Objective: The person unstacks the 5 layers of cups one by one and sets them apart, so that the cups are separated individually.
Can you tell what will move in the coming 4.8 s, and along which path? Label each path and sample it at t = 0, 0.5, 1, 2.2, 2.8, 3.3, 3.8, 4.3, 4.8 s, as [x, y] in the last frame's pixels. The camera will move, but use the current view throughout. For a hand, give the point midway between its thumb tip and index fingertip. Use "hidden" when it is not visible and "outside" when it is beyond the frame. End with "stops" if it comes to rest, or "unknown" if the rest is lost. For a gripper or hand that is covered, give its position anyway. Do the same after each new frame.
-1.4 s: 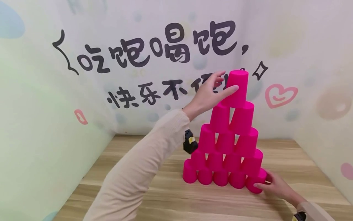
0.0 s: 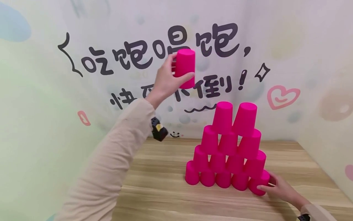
pink plastic cup: [185, 69] [151, 100] [130, 120] [126, 157] [125, 154] stops
left hand: [186, 65] [153, 96] [131, 117] [127, 158] [124, 150] [149, 122] [204, 111] [224, 108] [224, 113]

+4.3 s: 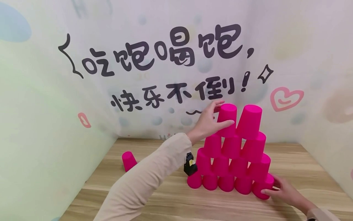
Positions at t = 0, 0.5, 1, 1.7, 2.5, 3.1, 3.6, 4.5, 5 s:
pink plastic cup: [227, 120] [227, 120] [222, 115] [180, 105] [153, 128] [147, 156] [147, 162] [143, 161] [144, 161]
left hand: [228, 110] [227, 116] [224, 110] [181, 100] [153, 124] [146, 152] [146, 160] [142, 159] [142, 160]

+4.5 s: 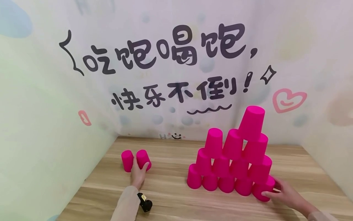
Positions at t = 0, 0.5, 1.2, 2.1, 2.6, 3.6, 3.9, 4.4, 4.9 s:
left hand: [142, 158] [142, 160] [143, 153] [141, 154] [141, 149] [181, 118] [207, 116] [240, 112] [253, 113]

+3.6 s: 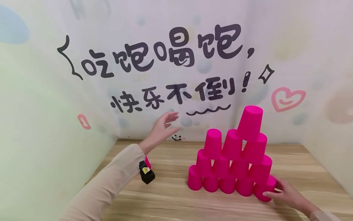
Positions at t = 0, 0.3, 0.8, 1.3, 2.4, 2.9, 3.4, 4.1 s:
pink plastic cup: [250, 123] [250, 123] [250, 123] [250, 123] [247, 120] [203, 107] [172, 127] [159, 156]
left hand: [179, 120] [205, 117] [238, 112] [251, 113] [246, 113] [203, 102] [170, 122] [157, 152]

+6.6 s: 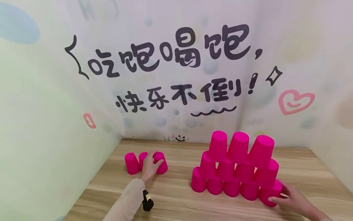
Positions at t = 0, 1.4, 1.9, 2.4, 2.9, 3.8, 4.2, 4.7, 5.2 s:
pink plastic cup: [218, 146] [218, 146] [218, 146] [217, 146] [212, 137] [142, 134] [123, 149] [120, 171] [123, 177]
left hand: [160, 155] [192, 135] [222, 136] [221, 138] [215, 129] [143, 126] [124, 141] [120, 163] [122, 170]

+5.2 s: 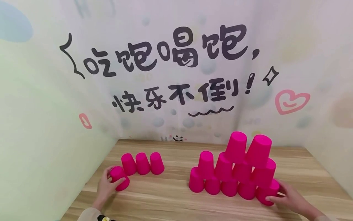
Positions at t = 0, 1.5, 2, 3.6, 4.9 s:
pink plastic cup: [236, 147] [236, 147] [236, 147] [235, 147] [199, 142]
left hand: [119, 171] [125, 145] [168, 138] [237, 143] [197, 137]

